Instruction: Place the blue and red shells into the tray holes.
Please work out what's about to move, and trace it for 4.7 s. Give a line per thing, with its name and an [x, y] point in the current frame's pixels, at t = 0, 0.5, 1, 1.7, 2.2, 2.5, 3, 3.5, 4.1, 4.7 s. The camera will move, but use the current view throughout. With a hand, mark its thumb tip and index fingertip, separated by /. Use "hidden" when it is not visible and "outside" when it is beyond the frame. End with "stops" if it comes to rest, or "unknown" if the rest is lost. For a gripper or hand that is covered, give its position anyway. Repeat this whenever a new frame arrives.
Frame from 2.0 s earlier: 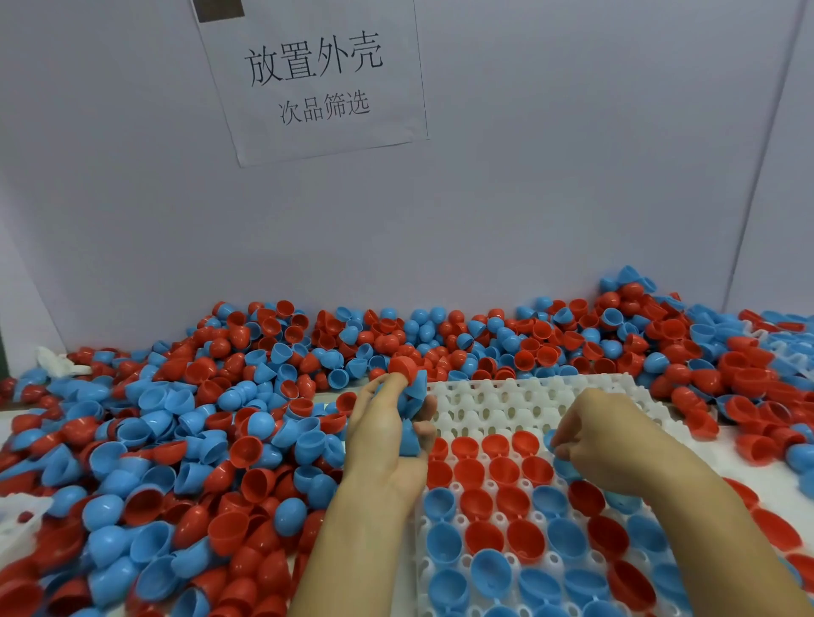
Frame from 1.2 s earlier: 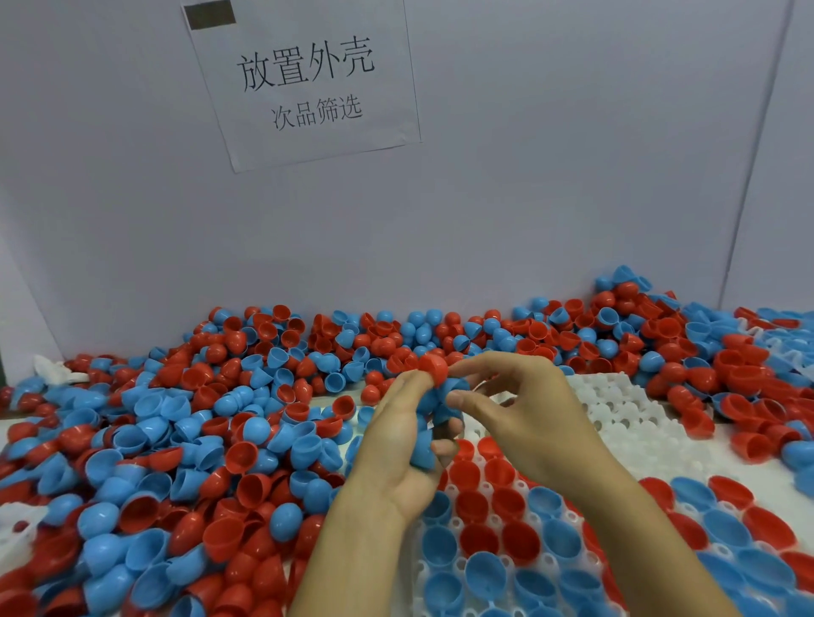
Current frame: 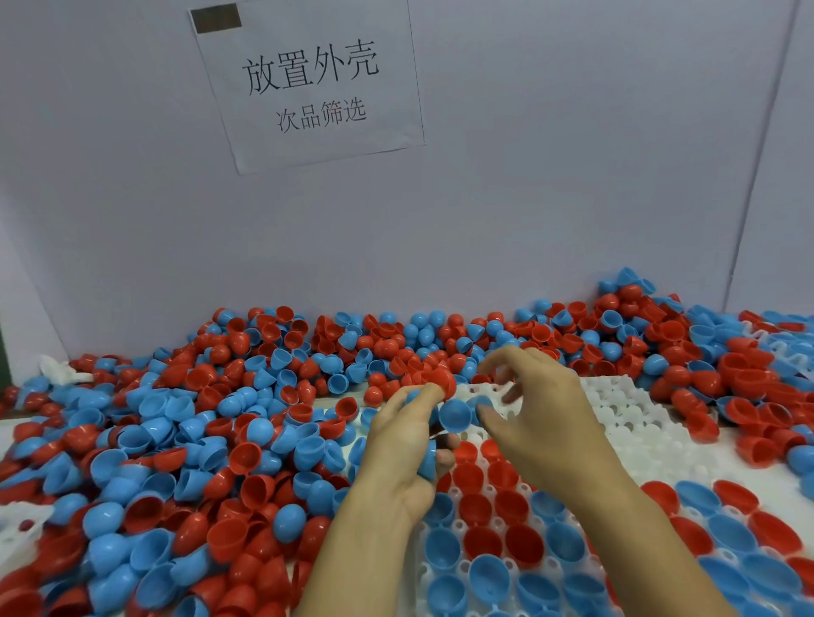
handful of blue shells: [429, 439] [429, 438] [435, 449] [444, 453] [461, 449] [445, 436] [453, 443] [458, 434] [460, 436] [453, 445]
blue shell: [478, 408] [466, 397] [589, 416] [586, 448] hidden hidden hidden hidden hidden hidden
red shell: [439, 383] [439, 382] [450, 387] [468, 398] [493, 391] [529, 377] [255, 287] hidden hidden hidden
pair of blue shells: hidden hidden hidden hidden hidden hidden hidden [470, 409] [481, 382] [476, 382]
left hand: [449, 384]/[448, 395] [450, 383]/[445, 388] [465, 387]/[459, 391] [480, 392]/[471, 398] [495, 375]/[505, 383] [478, 367]/[475, 376] [489, 381]/[482, 391] [468, 370]/[499, 395] [476, 376]/[503, 396] [468, 362]/[490, 376]
right hand: [471, 399]/[469, 379] [470, 408]/[455, 395] [600, 422]/[584, 408] [519, 395]/[514, 376] [484, 377]/[481, 372] [521, 371]/[518, 358] [515, 372]/[537, 279] [480, 386]/[473, 365] [489, 372]/[484, 369] [479, 379]/[479, 362]

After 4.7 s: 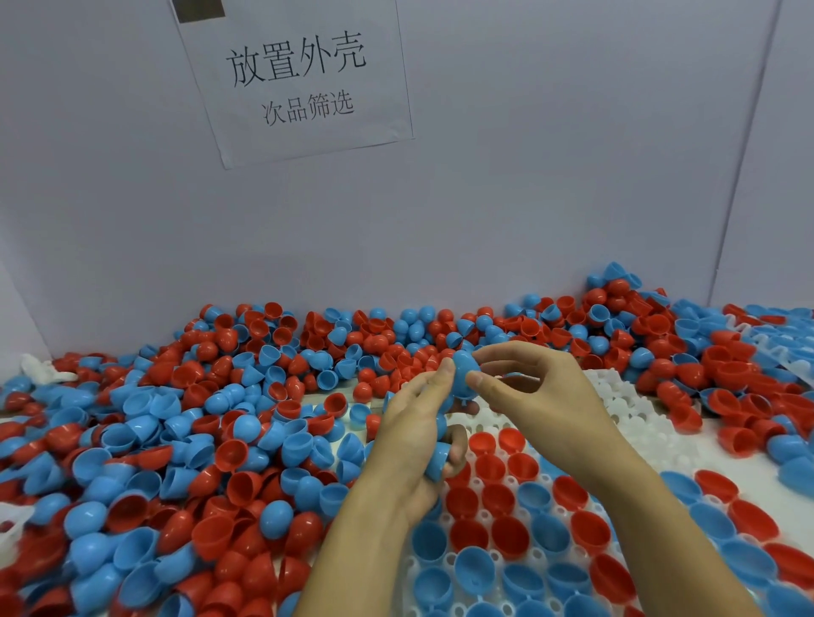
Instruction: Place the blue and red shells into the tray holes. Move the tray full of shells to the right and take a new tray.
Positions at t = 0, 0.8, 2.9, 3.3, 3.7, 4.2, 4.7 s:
handful of blue shells: [440, 439] [415, 423] hidden hidden hidden hidden hidden
pair of blue shells: [463, 377] [451, 372] hidden hidden hidden [491, 403] [491, 391]
left hand: [455, 356]/[477, 370] [395, 377]/[422, 386] unknown

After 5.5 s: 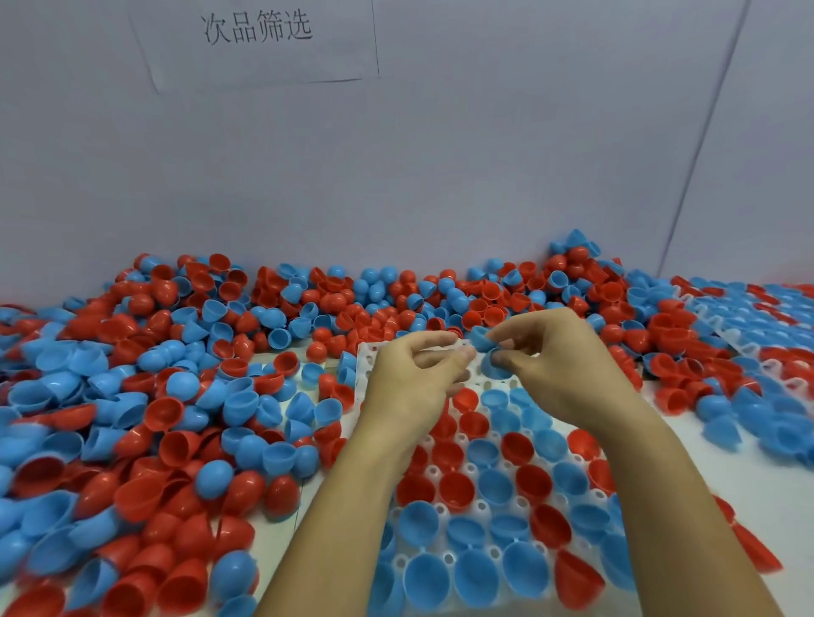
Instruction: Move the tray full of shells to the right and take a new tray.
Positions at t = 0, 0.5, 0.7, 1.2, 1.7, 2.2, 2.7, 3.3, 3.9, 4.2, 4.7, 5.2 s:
pair of blue shells: [490, 352] [558, 402] [552, 398] stops
pair of blue shells: hidden hidden hidden hidden [314, 384] [290, 315] [431, 354] [446, 363] [589, 402] [581, 395] hidden hidden
left hand: [467, 344]/[460, 333] [380, 330]/[380, 319] [350, 330]/[360, 321] [302, 371]/[331, 355] [309, 387]/[313, 360] [276, 294]/[302, 317] [454, 372]/[440, 329] [450, 348]/[449, 320] [410, 327]/[418, 321] [393, 328]/[407, 321] [356, 284]/[327, 259] [354, 301]/[317, 275]
right hand: [494, 353]/[480, 339] [568, 409]/[548, 394] [571, 405]/[549, 395] [554, 380]/[540, 382] [519, 356]/[510, 355] [514, 335]/[501, 321] [437, 325]/[428, 326] [448, 357]/[433, 351] [606, 410]/[579, 391] [599, 397]/[571, 389] [594, 394]/[572, 397] [566, 330]/[549, 330]

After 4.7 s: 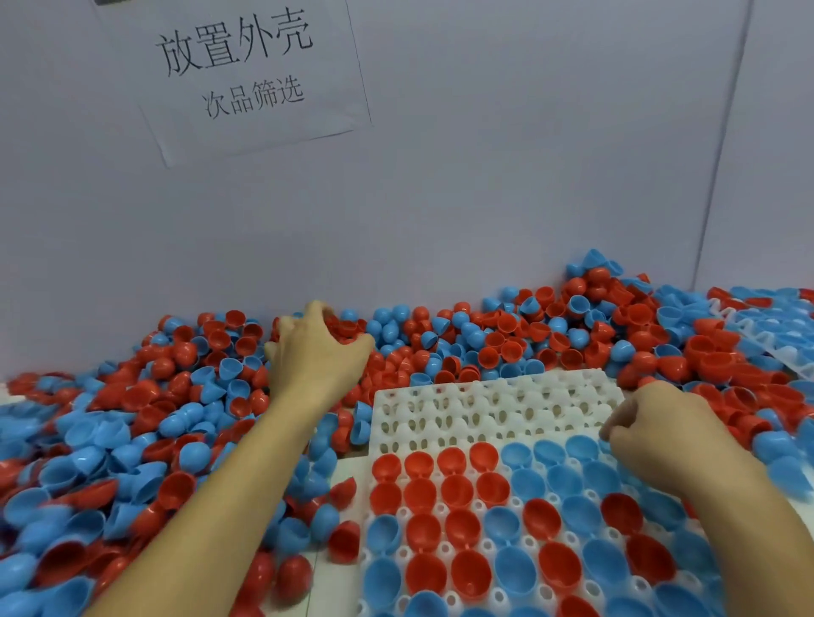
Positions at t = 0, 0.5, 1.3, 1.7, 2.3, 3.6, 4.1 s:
handful of mostly red shells: hidden [338, 337] [310, 318] [287, 346] [345, 416] [374, 414] [384, 421]
blue shell: hidden hidden hidden hidden hidden [577, 362] [662, 431]
left hand: [361, 335]/[331, 311] [367, 343]/[330, 319] [316, 295]/[310, 297] [275, 308]/[279, 322] [320, 363]/[339, 356] [349, 358]/[371, 361] [366, 363]/[382, 396]
right hand: [624, 440]/[600, 443] [585, 371]/[564, 374] [565, 369]/[544, 370] [525, 375]/[508, 378] [508, 366]/[492, 379] [578, 354]/[574, 348] [653, 431]/[641, 420]

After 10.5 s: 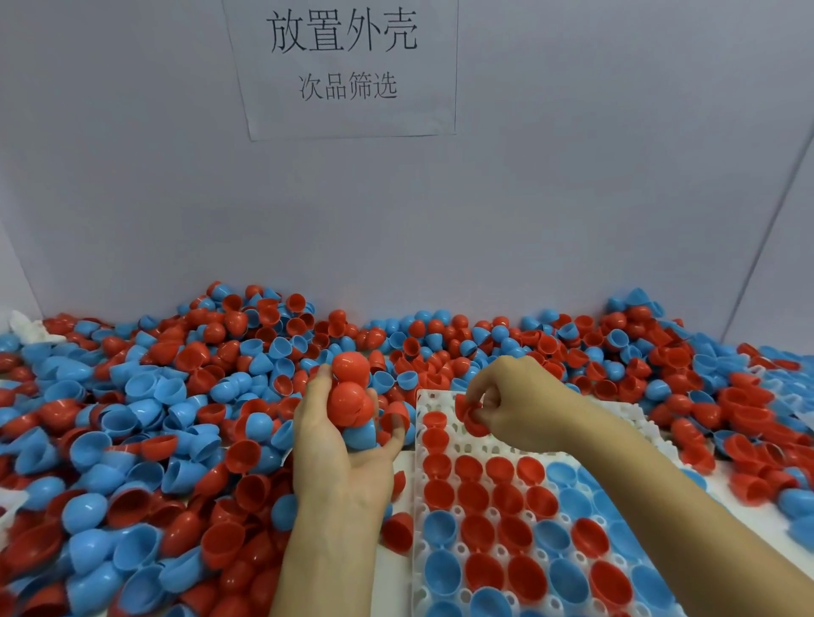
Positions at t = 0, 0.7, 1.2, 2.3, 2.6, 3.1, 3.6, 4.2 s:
handful of mostly red shells: [355, 402] [362, 403] [378, 401] [401, 402] [417, 403] [416, 404] [401, 403] [428, 413]
red shell: [474, 421] [489, 404] [489, 421] hidden hidden [471, 440] stops
red shell: [464, 406] [485, 379] [493, 392] hidden hidden [470, 418] stops
red shell: [396, 416] [402, 419] [416, 417] [439, 421] [452, 424] [499, 411] [529, 398] hidden
left hand: [331, 361]/[339, 361] [344, 356]/[349, 357] [373, 357]/[366, 351] [392, 357]/[398, 353] [411, 360]/[420, 350] [411, 358]/[420, 352] [394, 359]/[398, 350] [431, 369]/[434, 372]
right hand: [477, 407]/[459, 405] [492, 378]/[475, 400] [493, 403]/[496, 375] [435, 428]/[430, 410] [459, 410]/[461, 413] [502, 396]/[496, 404] [527, 395]/[525, 335] [487, 404]/[485, 386]

